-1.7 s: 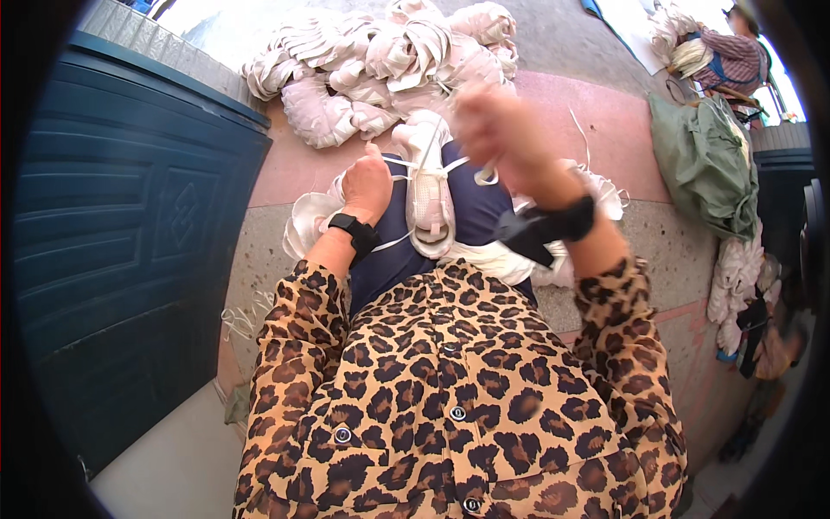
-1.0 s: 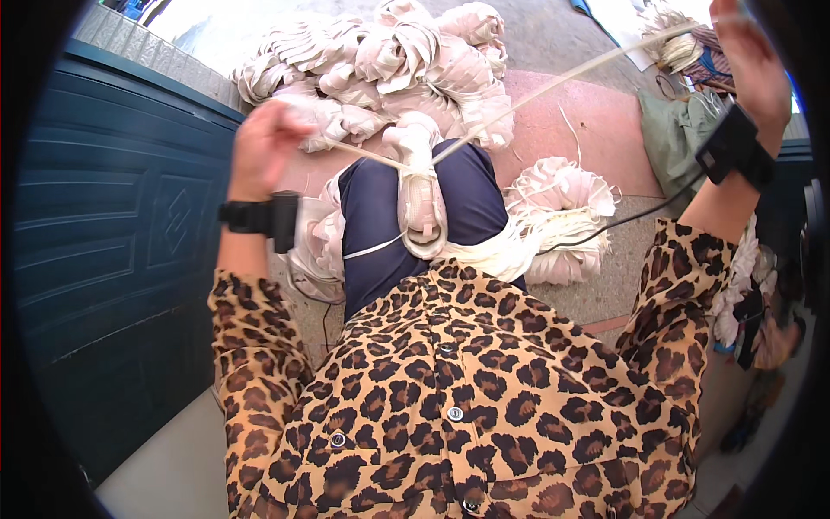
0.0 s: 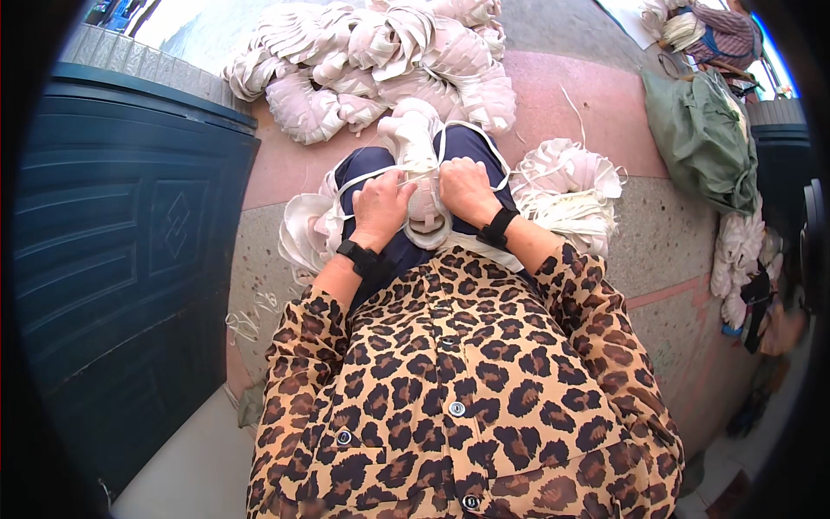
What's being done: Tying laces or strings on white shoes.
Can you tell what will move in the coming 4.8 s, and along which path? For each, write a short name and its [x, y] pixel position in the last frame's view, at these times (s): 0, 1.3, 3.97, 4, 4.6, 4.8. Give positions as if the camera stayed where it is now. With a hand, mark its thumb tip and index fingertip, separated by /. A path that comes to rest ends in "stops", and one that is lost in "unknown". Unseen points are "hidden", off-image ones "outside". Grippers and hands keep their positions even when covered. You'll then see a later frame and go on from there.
flat white shoelace: [420, 167] [418, 163] [478, 162] [478, 163] [418, 167] [413, 169]
left hand: [409, 185]/[401, 180] [409, 191]/[397, 185] [429, 170]/[422, 164] [430, 170]/[423, 164] [385, 169]/[395, 154] [379, 175]/[382, 172]
right hand: [447, 177]/[449, 179] [446, 187]/[449, 181] [440, 196]/[453, 200] [439, 196]/[452, 200] [451, 185]/[456, 175] [420, 193]/[420, 188]

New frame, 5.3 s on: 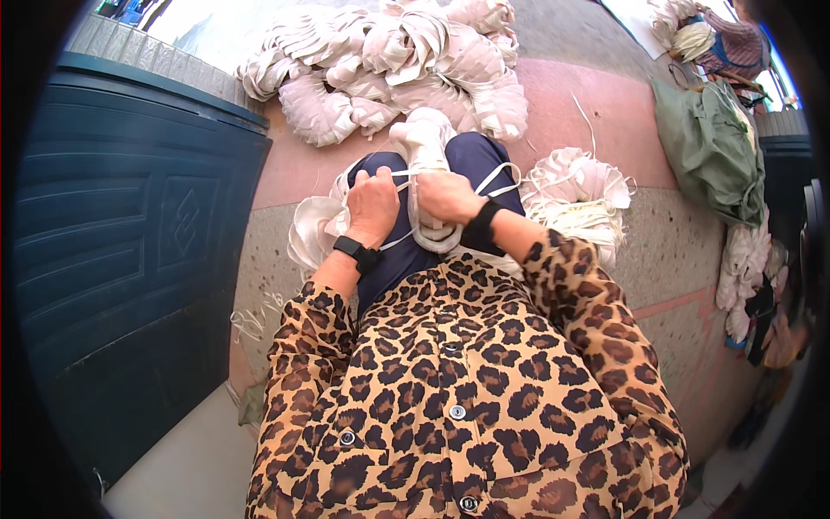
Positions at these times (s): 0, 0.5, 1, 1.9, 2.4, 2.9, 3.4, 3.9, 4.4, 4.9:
flat white shoelace: [412, 171] [455, 169] [449, 165] [407, 171] [431, 175] [426, 172] [429, 175] [429, 176] [422, 174] [431, 173]
left hand: [387, 182]/[386, 182] [400, 167]/[400, 164] [410, 168]/[410, 179] [428, 185]/[426, 193] [425, 181]/[426, 181] [422, 178]/[412, 182] [418, 186]/[421, 195] [419, 182]/[419, 188] [429, 185]/[434, 188] [431, 182]/[429, 187]
right hand: [425, 188]/[428, 186] [769, 109]/[767, 142] [622, 62]/[606, 74] [450, 184]/[452, 183] [442, 184]/[440, 181] [442, 184]/[439, 171] [441, 165]/[445, 171] [437, 171]/[439, 173] [425, 174]/[428, 170] [432, 168]/[436, 178]

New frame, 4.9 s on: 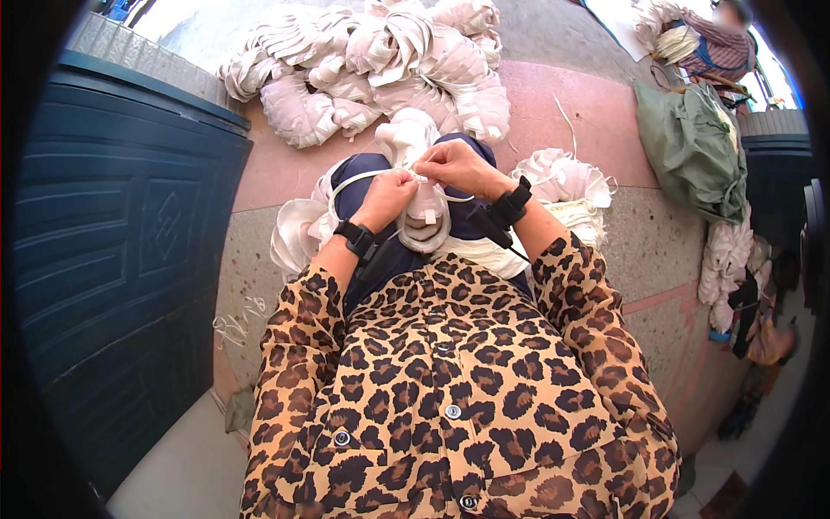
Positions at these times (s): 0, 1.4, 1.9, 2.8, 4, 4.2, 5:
left hand: [415, 183]/[412, 188] [384, 167]/[390, 169] [174, 197]/[180, 189] [388, 194]/[388, 193] [398, 200]/[391, 195] [411, 186]/[403, 180] [438, 153]/[429, 132]
right hand: [417, 169]/[420, 179] [522, 150]/[519, 148] [591, 167]/[588, 175] [449, 190]/[451, 192] [455, 194]/[455, 188] [453, 191]/[451, 185] [442, 193]/[443, 191]

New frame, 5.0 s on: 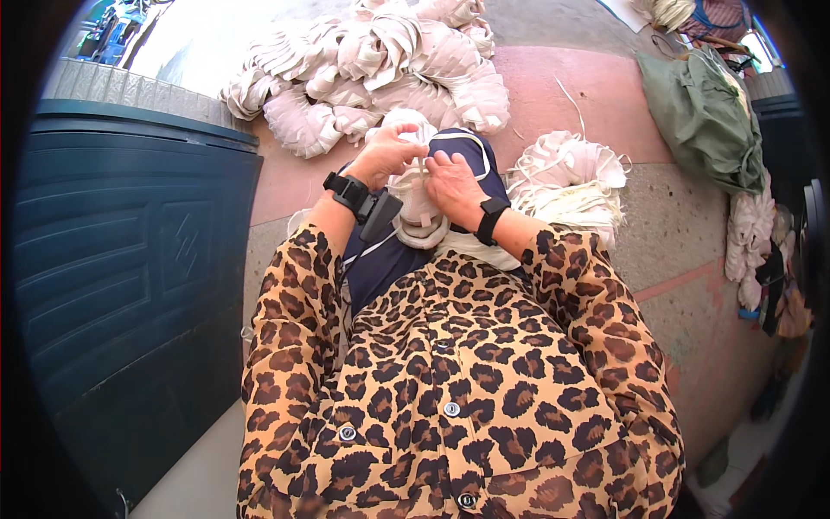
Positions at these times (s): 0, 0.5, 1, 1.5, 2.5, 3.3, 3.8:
flat white shoelace: [421, 166] [438, 173] [409, 180] [408, 187] [399, 185] [406, 179] [413, 185]
left hand: [428, 151]/[420, 131] [438, 164]/[433, 143] [397, 191]/[390, 190] [384, 200]/[382, 197] [380, 179]/[384, 169] [321, 137]/[330, 138] [372, 201]/[376, 198]
right hand: [438, 190]/[440, 188] [599, 84]/[602, 78] [523, 100]/[511, 108] [417, 200]/[413, 197] [488, 96]/[497, 121] [552, 52]/[546, 64] [452, 188]/[455, 195]

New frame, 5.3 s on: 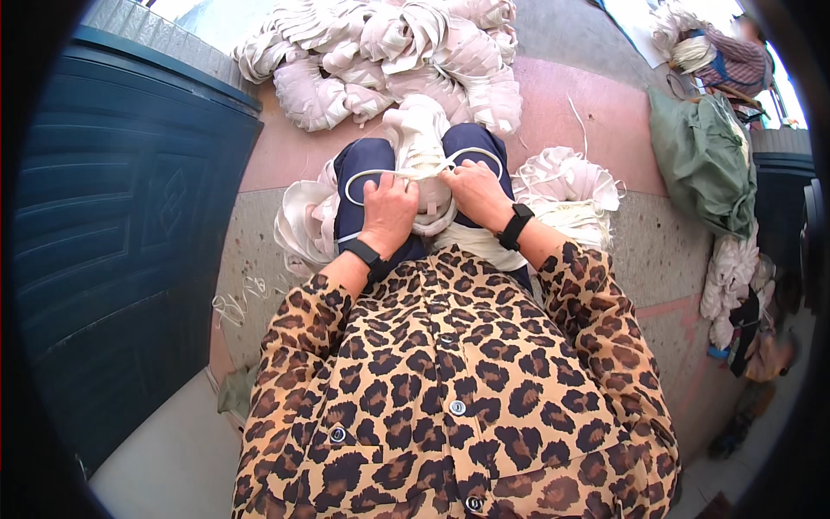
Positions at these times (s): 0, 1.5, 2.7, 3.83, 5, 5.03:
white and pink shoe upper: hidden [271, 172] [427, 174] [420, 172] [424, 166] [424, 166]
flat white shoelace: hidden hidden hidden [487, 156] [497, 209] [496, 205]
left hand: [407, 198]/[409, 188] [230, 175]/[229, 159] [403, 252]/[401, 226] [418, 230]/[422, 224] [419, 182]/[427, 201] [422, 182]/[429, 199]
right hand: [454, 188]/[451, 184] [487, 160]/[475, 142] [469, 173]/[462, 175] [449, 192]/[457, 182] [436, 214]/[435, 208] [433, 222]/[432, 216]

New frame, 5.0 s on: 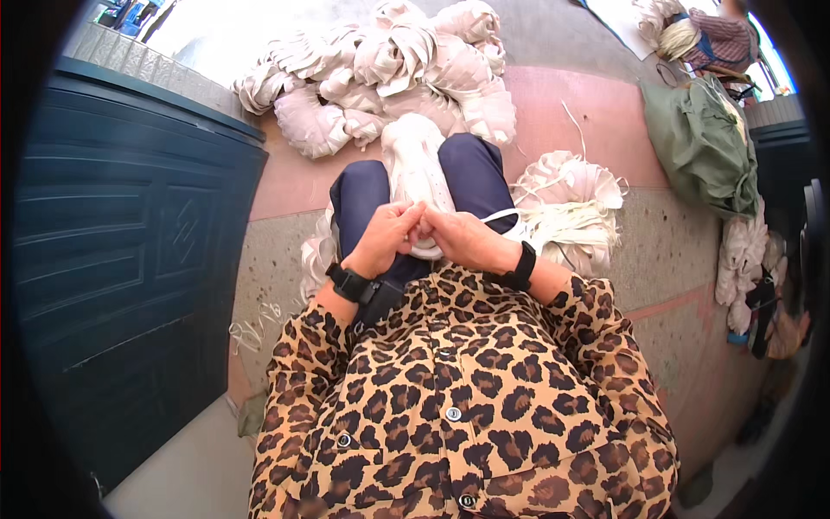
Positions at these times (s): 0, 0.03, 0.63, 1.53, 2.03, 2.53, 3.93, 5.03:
flat white shoelace: [493, 217] [491, 213] [450, 211] [419, 173] [410, 165] [416, 168] stops
left hand: [415, 199]/[425, 216] [418, 198]/[426, 214] [423, 193]/[419, 193] [414, 175]/[409, 175] [407, 173]/[401, 171] [159, 295]/[161, 300] [385, 180]/[383, 181] [411, 193]/[393, 184]
right hand: [435, 228]/[433, 222] [432, 235]/[431, 230] [435, 162]/[425, 158] [430, 172]/[430, 171] [418, 166]/[415, 156] [615, 155]/[605, 149] [439, 173]/[442, 175] [442, 181]/[446, 175]

